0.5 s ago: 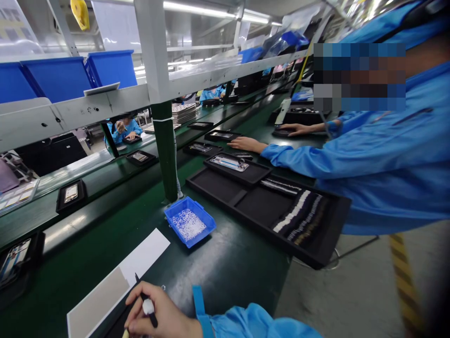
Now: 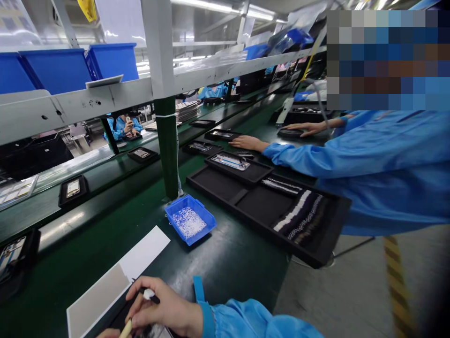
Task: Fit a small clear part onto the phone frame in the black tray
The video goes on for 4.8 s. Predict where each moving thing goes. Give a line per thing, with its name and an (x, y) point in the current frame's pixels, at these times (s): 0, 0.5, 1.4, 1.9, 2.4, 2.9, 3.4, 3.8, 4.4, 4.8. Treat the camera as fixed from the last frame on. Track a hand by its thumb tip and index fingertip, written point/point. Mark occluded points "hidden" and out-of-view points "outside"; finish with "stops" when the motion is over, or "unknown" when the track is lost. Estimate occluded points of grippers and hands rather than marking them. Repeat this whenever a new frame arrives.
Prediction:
black tweezers with white band: (147, 294) (149, 289) (150, 293) (154, 285) (185, 222) (154, 300) (153, 309) stops
right hand: (131, 333)/(127, 301) (129, 318)/(130, 294) (140, 314)/(133, 296) (147, 300)/(142, 282) (180, 232)/(170, 224) (161, 300)/(142, 306) (155, 311)/(146, 319) (156, 309)/(145, 315) (158, 309)/(147, 314) (160, 309)/(147, 315)

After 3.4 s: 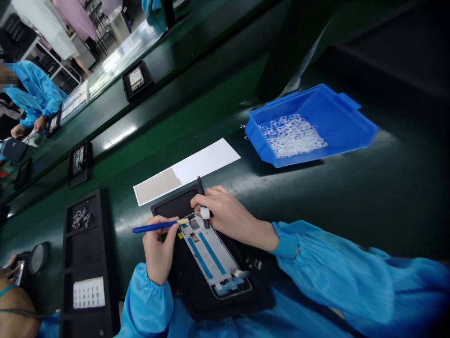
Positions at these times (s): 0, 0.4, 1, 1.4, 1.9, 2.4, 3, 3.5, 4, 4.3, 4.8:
blue stick tool with cream tip: (160, 225) (173, 226) (178, 226) (179, 226) (181, 223) (172, 222) (207, 235) (188, 197) (188, 197) (167, 199) (189, 206)
black tweezers with white band: (204, 207) (206, 205) (207, 205) (207, 206) (207, 207) (206, 208) (224, 178) (194, 166) (196, 165) (219, 193) (218, 203)
left hand: (175, 222)/(167, 221) (187, 220)/(181, 219) (193, 220)/(189, 218) (194, 219)/(190, 217) (195, 218)/(191, 214) (185, 218)/(182, 218) (186, 229)/(193, 217) (179, 201)/(180, 184) (176, 202)/(180, 185) (173, 200)/(177, 199) (191, 212)/(189, 218)
right hand: (205, 208)/(195, 211) (207, 207)/(195, 208) (209, 207)/(197, 209) (210, 208)/(198, 209) (213, 209)/(197, 208) (210, 208)/(197, 210) (209, 173)/(199, 171) (182, 170)/(187, 171) (179, 165)/(191, 169) (198, 192)/(210, 198) (200, 205)/(209, 211)

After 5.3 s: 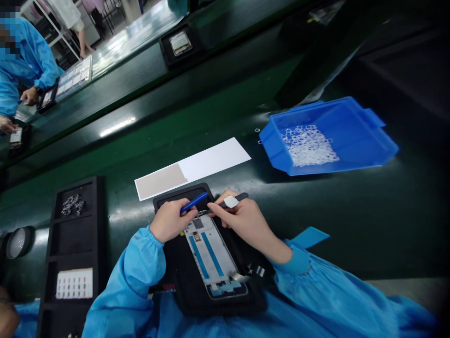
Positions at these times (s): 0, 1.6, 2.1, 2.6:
blue stick tool with cream tip: (193, 203) (152, 228) (123, 196) (98, 167)
black tweezers with white band: (227, 203) (246, 201) (264, 193) (228, 204)
black tray with phone frame: (211, 253) (206, 245) (201, 219) (125, 121)
left hand: (195, 210)/(193, 215) (162, 230)/(159, 217) unknown
right hand: (210, 203)/(215, 212) (228, 193)/(219, 197) (261, 180)/(232, 170) (229, 201)/(214, 192)

